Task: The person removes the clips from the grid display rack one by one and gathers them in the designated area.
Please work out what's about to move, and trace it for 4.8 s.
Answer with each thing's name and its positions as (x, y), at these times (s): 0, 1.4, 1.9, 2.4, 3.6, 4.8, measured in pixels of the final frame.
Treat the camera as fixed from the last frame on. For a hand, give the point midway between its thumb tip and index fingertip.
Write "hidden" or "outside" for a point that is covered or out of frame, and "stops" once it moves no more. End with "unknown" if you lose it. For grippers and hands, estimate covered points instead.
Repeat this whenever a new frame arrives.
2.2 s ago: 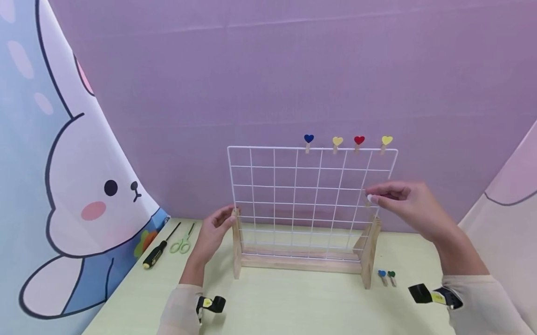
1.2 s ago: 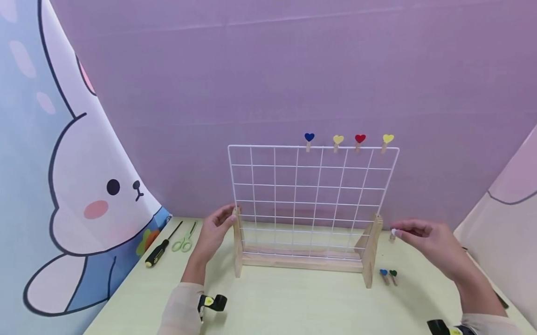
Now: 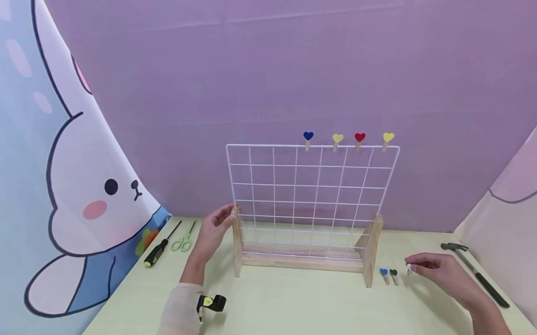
right hand: (406, 265) (401, 273) (401, 273) (401, 271) (438, 161) (384, 117)

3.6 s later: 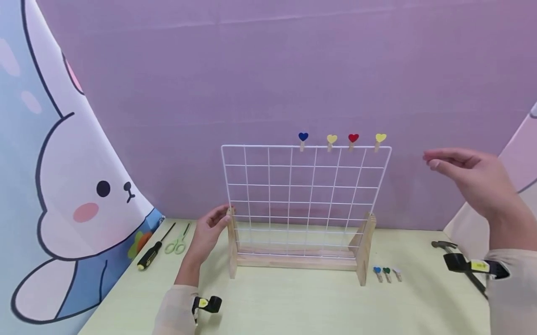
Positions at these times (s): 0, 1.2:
right hand: (428, 161) (376, 118)

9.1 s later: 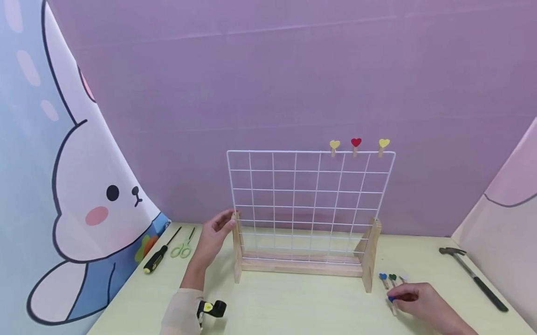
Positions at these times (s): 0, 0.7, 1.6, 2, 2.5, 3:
right hand: (390, 301) (388, 298) (392, 295) (404, 255) (414, 198) (404, 154)

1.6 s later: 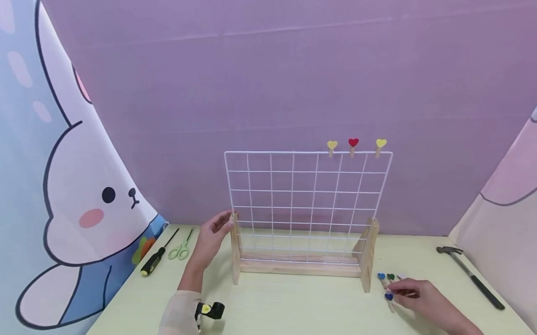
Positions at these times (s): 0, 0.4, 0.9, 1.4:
right hand: (391, 295) (402, 254) (411, 198) (401, 154)

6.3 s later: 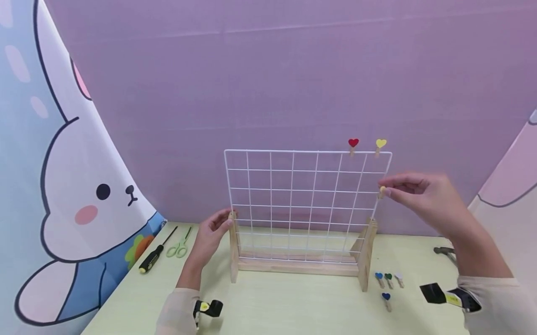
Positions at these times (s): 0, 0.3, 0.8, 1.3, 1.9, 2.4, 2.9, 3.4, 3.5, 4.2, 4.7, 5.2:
pale yellow heart clip: (382, 192) (387, 215) (395, 251) (399, 276) (399, 296) stops
right hand: (381, 191) (386, 214) (395, 247) (399, 271) (396, 293) (396, 297) (394, 296) (394, 295) (394, 295) (396, 293) (416, 243) (423, 176)

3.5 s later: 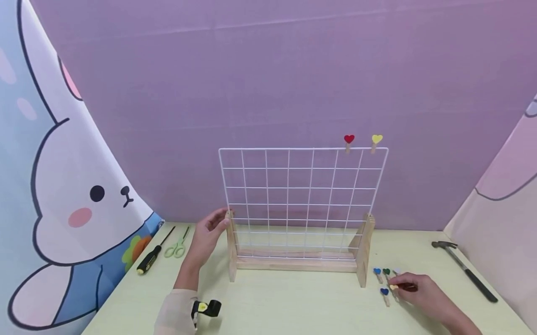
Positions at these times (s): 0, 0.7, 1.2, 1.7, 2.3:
right hand: (392, 290) (394, 289) (413, 239) (420, 172) (397, 138)

